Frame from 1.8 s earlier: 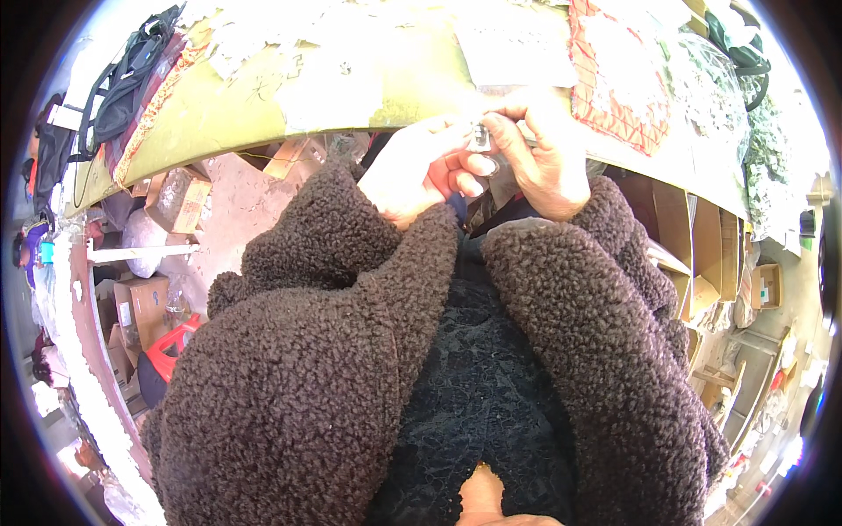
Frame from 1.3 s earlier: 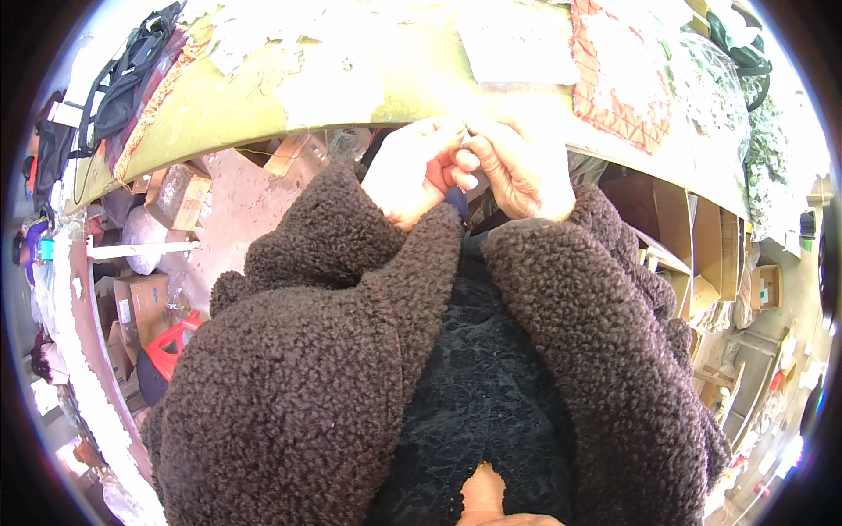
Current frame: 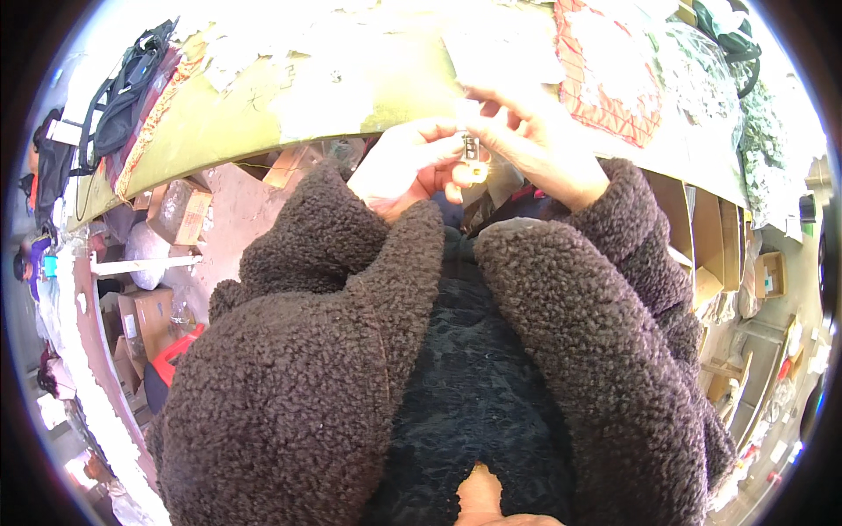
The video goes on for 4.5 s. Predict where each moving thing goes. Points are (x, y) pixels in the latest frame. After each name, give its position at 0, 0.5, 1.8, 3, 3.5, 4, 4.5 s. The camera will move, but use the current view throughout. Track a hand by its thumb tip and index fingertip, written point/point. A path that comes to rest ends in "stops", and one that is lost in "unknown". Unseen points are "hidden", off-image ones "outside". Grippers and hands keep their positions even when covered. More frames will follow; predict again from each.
small white electronic module with wire: (470, 146) (460, 143) (482, 136) (484, 152) (490, 170) hidden hidden
left hand: (459, 132)/(478, 133) (448, 128)/(463, 135) (482, 140)/(489, 135) (475, 140)/(493, 145) (485, 156)/(495, 156) (442, 91)/(444, 80) (426, 96)/(428, 91)
right hand: (477, 131)/(470, 99) (478, 143)/(474, 128) (579, 88)/(579, 78) (509, 154)/(507, 142) (501, 168)/(503, 155) (699, 76)/(708, 55) outside

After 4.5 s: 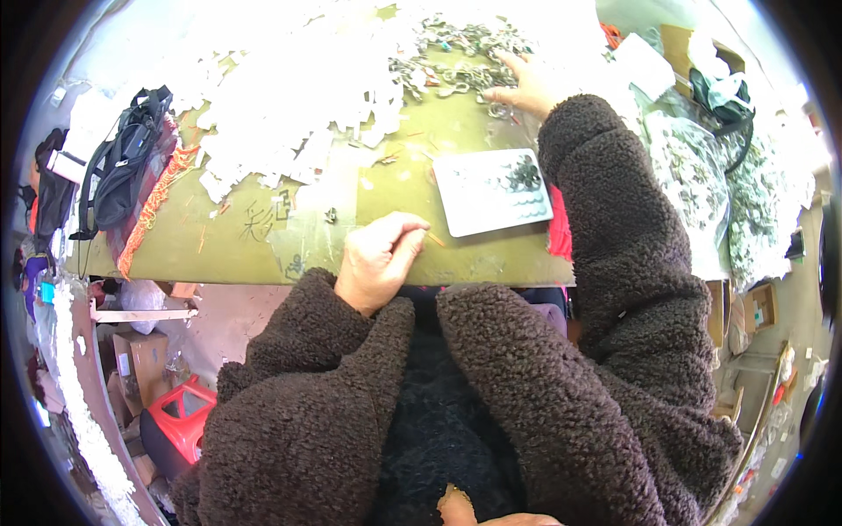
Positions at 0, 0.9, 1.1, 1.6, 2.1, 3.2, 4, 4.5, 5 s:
small circuit board with wire: hidden (487, 75) (524, 68) (543, 58) (514, 124) (455, 228) (442, 238) (488, 218) (461, 237)
left hand: (417, 235)/(420, 229) (419, 239)/(425, 230) (421, 239)/(423, 231) (416, 227)/(421, 222) (428, 217)/(414, 161) (399, 208)/(416, 209) (429, 243)/(420, 230) (410, 181)/(402, 152) (449, 241)/(449, 224)
right hand: (488, 88)/(494, 57) (493, 76)/(488, 72) (522, 71)/(519, 67) (540, 63)/(525, 59) (511, 138)/(494, 127) (470, 235)/(463, 232) (451, 247)/(453, 232) (489, 225)/(489, 219) (468, 253)/(467, 235)

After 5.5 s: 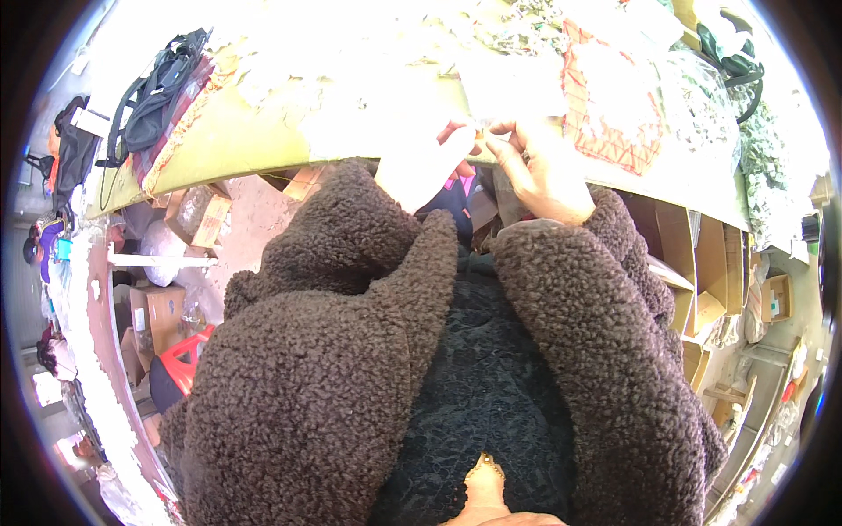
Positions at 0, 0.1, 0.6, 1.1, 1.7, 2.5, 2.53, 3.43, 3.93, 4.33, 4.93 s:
small circuit board with wire: (482, 133) (483, 133) (477, 143) (489, 122) (485, 132) (467, 150) (467, 148) (472, 162) (458, 128) (446, 102) (445, 100)
small white plastic housing: hidden hidden hidden hidden (479, 157) (465, 159) (465, 157) (471, 165) (459, 130) (447, 104) (446, 103)
left hand: (470, 135)/(475, 138) (471, 137)/(477, 138) (432, 113)/(438, 115) (351, 68)/(349, 56) (474, 157)/(487, 154) (468, 156)/(471, 152) (467, 155)/(470, 153) (461, 150)/(468, 165) (435, 123)/(453, 123) (419, 95)/(433, 93) (427, 96)/(446, 94)
right hand: (494, 147)/(498, 131) (495, 151)/(498, 130) (491, 151)/(480, 131) (497, 128)/(494, 121) (496, 135)/(494, 131) (480, 172)/(476, 153) (480, 172)/(476, 152) (481, 166)/(483, 166) (513, 78)/(513, 67) (502, 74)/(502, 68) (495, 79)/(496, 73)

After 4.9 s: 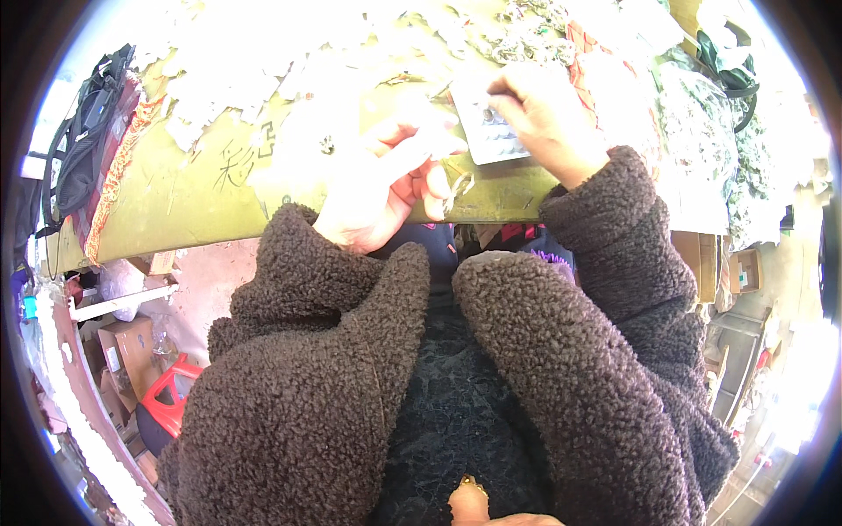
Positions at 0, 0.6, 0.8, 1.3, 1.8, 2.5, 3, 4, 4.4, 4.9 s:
small circuit board with wire: (445, 137) (439, 137) (429, 137) (432, 141) (414, 142) (427, 133) (419, 145) (471, 225) (498, 203) (490, 206)
small white plastic housing: (446, 141) (440, 143) (431, 144) (434, 150) (414, 149) (429, 142) (421, 154) (471, 230) (497, 208) (489, 209)
silver button battery: hidden (490, 117) (470, 118) (433, 134) hidden hidden hidden hidden hidden hidden
silver button battery: hidden hidden hidden hidden hidden (451, 108) (417, 138) hidden hidden hidden
left hand: (425, 135)/(443, 124) (417, 138)/(431, 125) (411, 135)/(431, 125) (414, 136)/(436, 130) (403, 136)/(425, 133) (408, 135)/(428, 124) (402, 136)/(424, 137) (453, 200)/(472, 200) (485, 209)/(492, 189) (482, 212)/(492, 195)
right hand: (498, 98)/(497, 89) (489, 124)/(489, 111) (475, 131)/(471, 108) (446, 146)/(440, 127) (436, 178)/(424, 138) (459, 113)/(459, 101) (432, 157)/(425, 136) (492, 240)/(498, 219) (512, 227)/(522, 217) (503, 248)/(511, 218)

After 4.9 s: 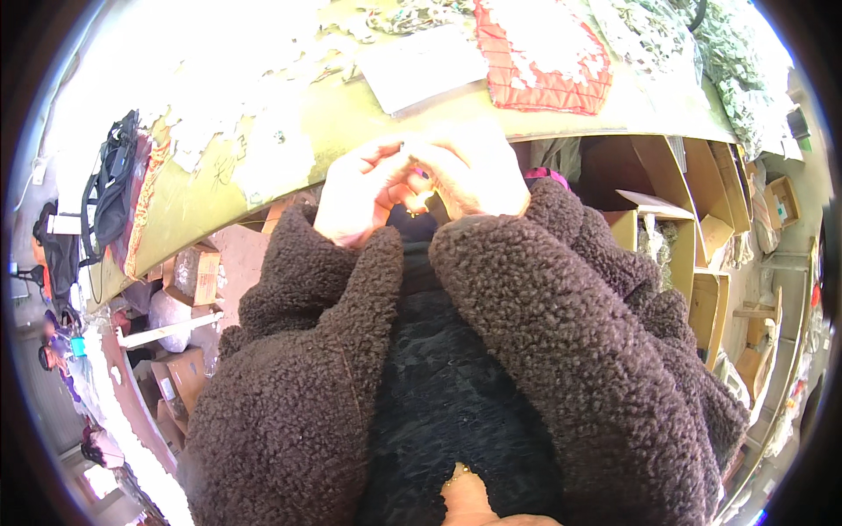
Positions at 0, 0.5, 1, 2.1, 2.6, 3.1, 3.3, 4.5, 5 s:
small circuit board with wire: (404, 146) (418, 157) (430, 145) (417, 173) (422, 152) hidden hidden hidden hidden
small white plastic housing: (404, 149) (418, 160) (430, 148) (417, 176) (424, 154) hidden hidden hidden hidden
left hand: (401, 154)/(417, 142) (408, 149)/(427, 147) (416, 147)/(438, 144) (406, 159)/(424, 157) (419, 151)/(426, 152) (336, 59)/(331, 48) (338, 73)/(336, 78) (372, 157)/(386, 143) (392, 157)/(402, 150)
right hand: (423, 179)/(414, 146) (514, 77)/(518, 69) (469, 101)/(468, 99) (426, 163)/(425, 163) (434, 167)/(423, 149) (632, 17)/outside (539, 63)/(533, 36) (428, 116)/(420, 119) (409, 165)/(400, 153)

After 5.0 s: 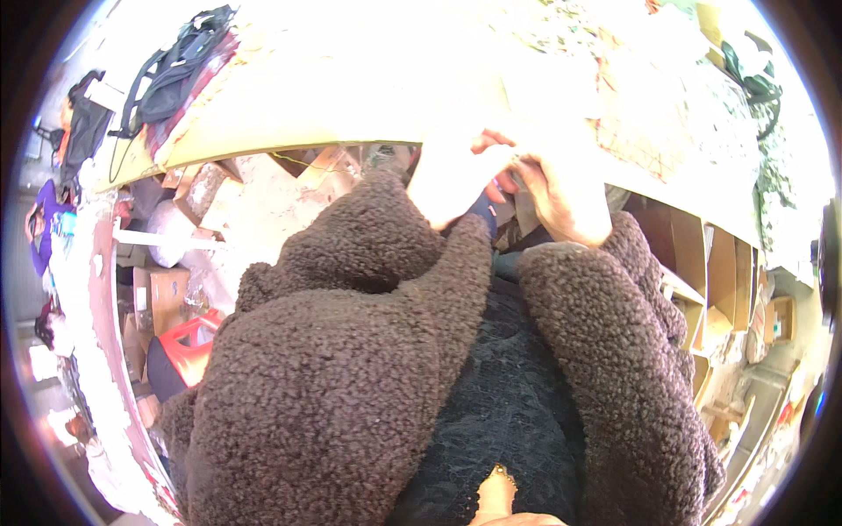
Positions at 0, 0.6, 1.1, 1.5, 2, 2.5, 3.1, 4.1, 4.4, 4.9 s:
small circuit board with wire: (517, 156) (487, 153) (512, 131) (522, 117) (534, 107) (518, 135) (502, 142) (499, 150) (508, 139) (499, 144)
left hand: (510, 150)/(514, 148) (483, 133)/(486, 128) (289, 63)/(279, 66) (262, 84)/(260, 88) (297, 47)/(307, 45) (502, 136)/(519, 133) (500, 139)/(509, 141) (488, 139)/(498, 157) (487, 134)/(506, 139) (499, 151)/(519, 138)
right hand: (520, 163)/(515, 150) (507, 165)/(495, 151) (523, 137)/(517, 130) (531, 123)/(523, 115) (544, 109)/(544, 110) (535, 135)/(534, 149) (524, 161)/(514, 139) (503, 156)/(506, 152) (517, 148)/(519, 133) (506, 149)/(521, 118)

